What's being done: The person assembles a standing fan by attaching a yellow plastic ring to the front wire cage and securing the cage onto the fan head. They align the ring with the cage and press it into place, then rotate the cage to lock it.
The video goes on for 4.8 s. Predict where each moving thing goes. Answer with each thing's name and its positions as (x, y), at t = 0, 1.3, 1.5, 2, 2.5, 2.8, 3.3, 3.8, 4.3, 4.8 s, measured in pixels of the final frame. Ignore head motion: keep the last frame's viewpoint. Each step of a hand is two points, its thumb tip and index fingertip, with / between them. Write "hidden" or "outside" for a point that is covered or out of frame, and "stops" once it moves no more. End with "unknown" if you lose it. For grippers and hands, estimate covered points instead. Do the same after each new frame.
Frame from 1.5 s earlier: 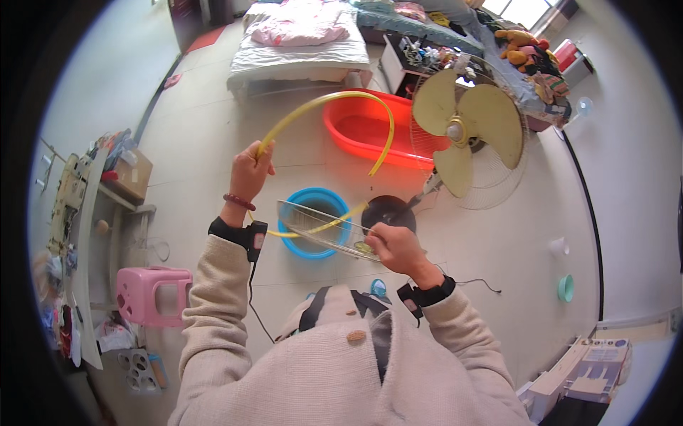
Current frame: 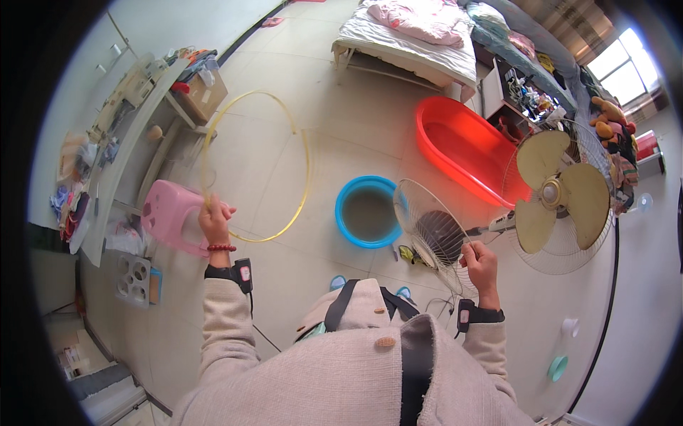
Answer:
yellow plastic ring: (256, 166) (226, 184) (239, 187) (276, 192) (271, 203) (261, 190) (220, 212) (229, 125) (331, 61) (400, 55)
front wire fan cage: (429, 234) (409, 213) (427, 226) (436, 289) (413, 299) (413, 284) (402, 263) (379, 245) (384, 194) (430, 99)
left hand: (213, 193)/(221, 206) (183, 230)/(189, 245) (193, 226)/(198, 240) (228, 208)/(229, 221) (223, 216)/(225, 227) (227, 209)/(228, 225) (184, 240)/(190, 252) (196, 133)/(195, 145) (296, 44)/(293, 50) (392, 49)/(388, 52)
right hand: (466, 245)/(464, 253) (446, 218)/(447, 225) (460, 236)/(460, 243) (455, 300)/(456, 306) (436, 316)/(440, 321) (433, 290)/(437, 295) (426, 276)/(429, 280) (399, 256)/(400, 265) (397, 203)/(397, 211) (445, 111)/(443, 119)

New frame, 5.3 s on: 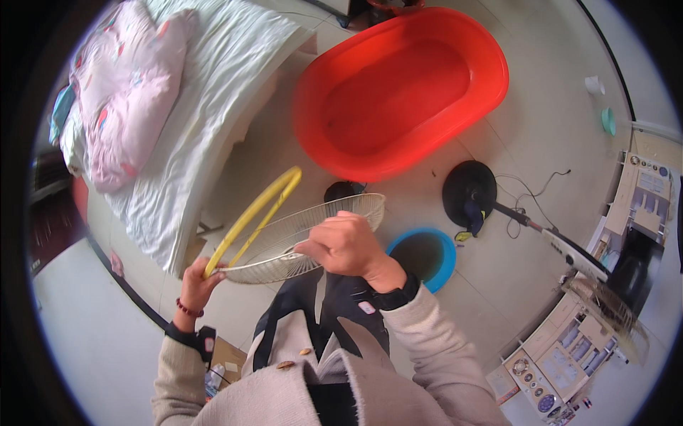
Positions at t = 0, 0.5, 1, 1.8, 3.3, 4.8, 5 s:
yellow plastic ring: (253, 222) (217, 224) (210, 215) (202, 204) (351, 287) (538, 404) (547, 399)
front wire fan cage: (299, 241) (226, 225) (221, 216) (216, 205) (346, 300) (533, 411) (542, 409)
left hand: (221, 277)/(219, 266) (210, 276)/(206, 280) unknown
right hand: (299, 249)/(321, 249) (384, 154)/(387, 155) (375, 156)/(376, 156) (405, 135)/(409, 133) (374, 398)/(372, 391) (540, 413)/(540, 412) (548, 411)/(549, 410)

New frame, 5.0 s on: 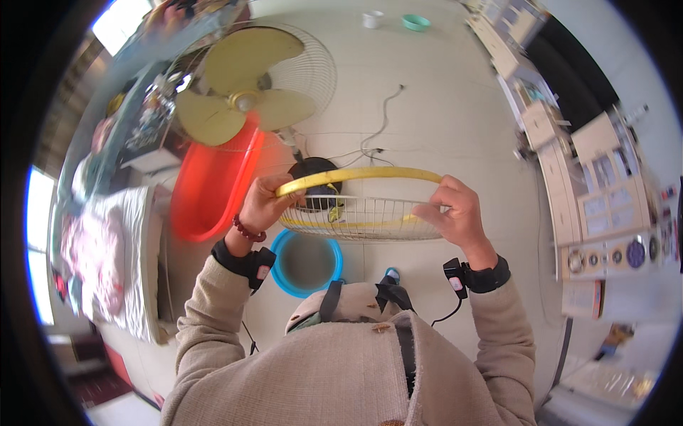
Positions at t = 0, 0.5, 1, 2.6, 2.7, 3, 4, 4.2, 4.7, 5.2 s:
yellow plastic ring: (360, 199) (315, 161) (308, 95) (299, 93) (299, 94) (297, 98) (274, 181) (222, 199) (195, 226) (205, 160)
front wire fan cage: (361, 217) (412, 141) (360, 85) (333, 82) (332, 83) (321, 90) (319, 148) (321, 148) (363, 190) (330, 195)
left hand: (303, 193)/(304, 196) (224, 205)/(236, 185) (186, 198)/(212, 159) (213, 204)/(222, 181) (213, 204)/(222, 184) (215, 212)/(228, 202) (193, 251)/(210, 255) (193, 270)/(206, 265) (258, 267)/(253, 255) (292, 254)/(295, 235)
right hand: (413, 209)/(438, 210) (545, 104)/(532, 117) (516, 72)/(500, 65) (522, 62)/(504, 65) (521, 61)/(506, 69) (515, 51)/(504, 74) (449, 63)/(435, 86) (443, 64)/(438, 91) (362, 136)/(387, 129) (347, 149)/(342, 138)

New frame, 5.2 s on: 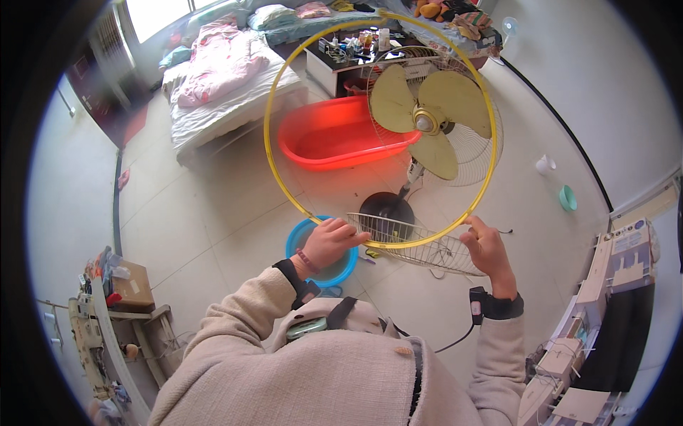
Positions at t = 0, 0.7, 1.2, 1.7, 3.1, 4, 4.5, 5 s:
yellow plastic ring: (381, 131) (387, 142) (393, 138) (400, 154) (377, 218) (406, 199) (399, 203) (402, 192)
front wire fan cage: (418, 244) (403, 267) (405, 264) (412, 269) (437, 279) (443, 286) stops
left hand: (350, 242)/(368, 236) (352, 244)/(373, 238) (339, 230)/(356, 220) (291, 197)/(302, 191) (302, 185)/(302, 179) (313, 190)/(311, 182) (310, 186)/(309, 178) (308, 177)/(307, 170)
right hand: (459, 234)/(461, 224) (445, 240)/(449, 240) (453, 238)/(455, 241) (465, 242)/(466, 248) (489, 269)/(488, 268) (497, 270)/(492, 272) (494, 270)/(492, 267) (487, 273)/(486, 270)

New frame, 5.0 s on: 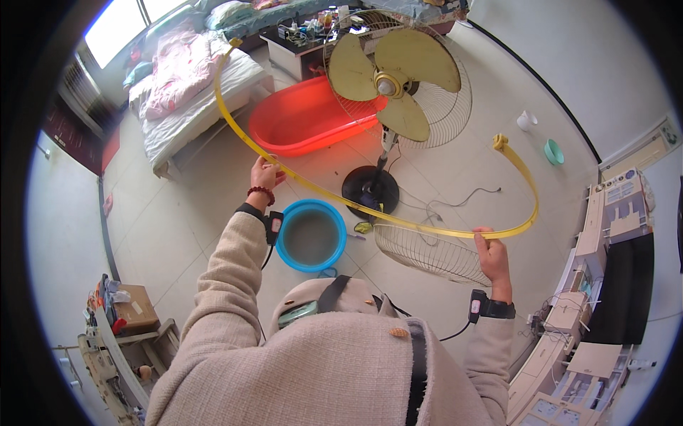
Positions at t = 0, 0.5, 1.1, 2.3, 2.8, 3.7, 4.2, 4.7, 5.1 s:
yellow plastic ring: (376, 162) (389, 144) (391, 114) (398, 105) (394, 104) (396, 102) (395, 101) (396, 91) (402, 87)
front wire fan cage: (432, 253) (432, 236) (439, 191) (433, 177) (433, 176) (432, 176) (427, 178) (426, 172) (428, 167)
left hand: (279, 163)/(277, 156) (301, 140)/(301, 139) (316, 111)/(317, 111) (325, 99)/(325, 97) (323, 99)/(324, 97) (323, 95)/(325, 93) (325, 91)/(328, 90) stops
right hand: (478, 235)/(477, 232) (473, 211)/(472, 211) (473, 180)/(473, 182) (470, 163)/(470, 167) (471, 163)/(471, 166) (469, 164)/(470, 166) (466, 169)/(467, 169) (463, 160)/(464, 162) (466, 152)/(467, 154)

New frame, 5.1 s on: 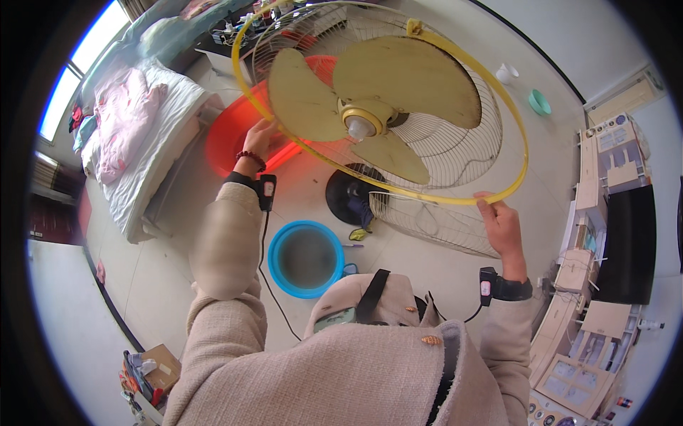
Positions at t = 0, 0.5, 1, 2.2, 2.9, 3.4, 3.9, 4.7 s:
front wire fan cage: (433, 224) (428, 220) (437, 217) (442, 208) stops
left hand: (276, 120)/(282, 118) (273, 118)/(281, 118) (258, 100)/(269, 101) (256, 96)/(262, 90) (257, 95)/(264, 89) (257, 90)/(263, 83) (253, 69)/(258, 57) (286, 35)/(293, 17)
right hand: (481, 201)/(480, 197) (482, 197)/(480, 195) (483, 192)/(482, 191) (477, 178)/(478, 181) stops

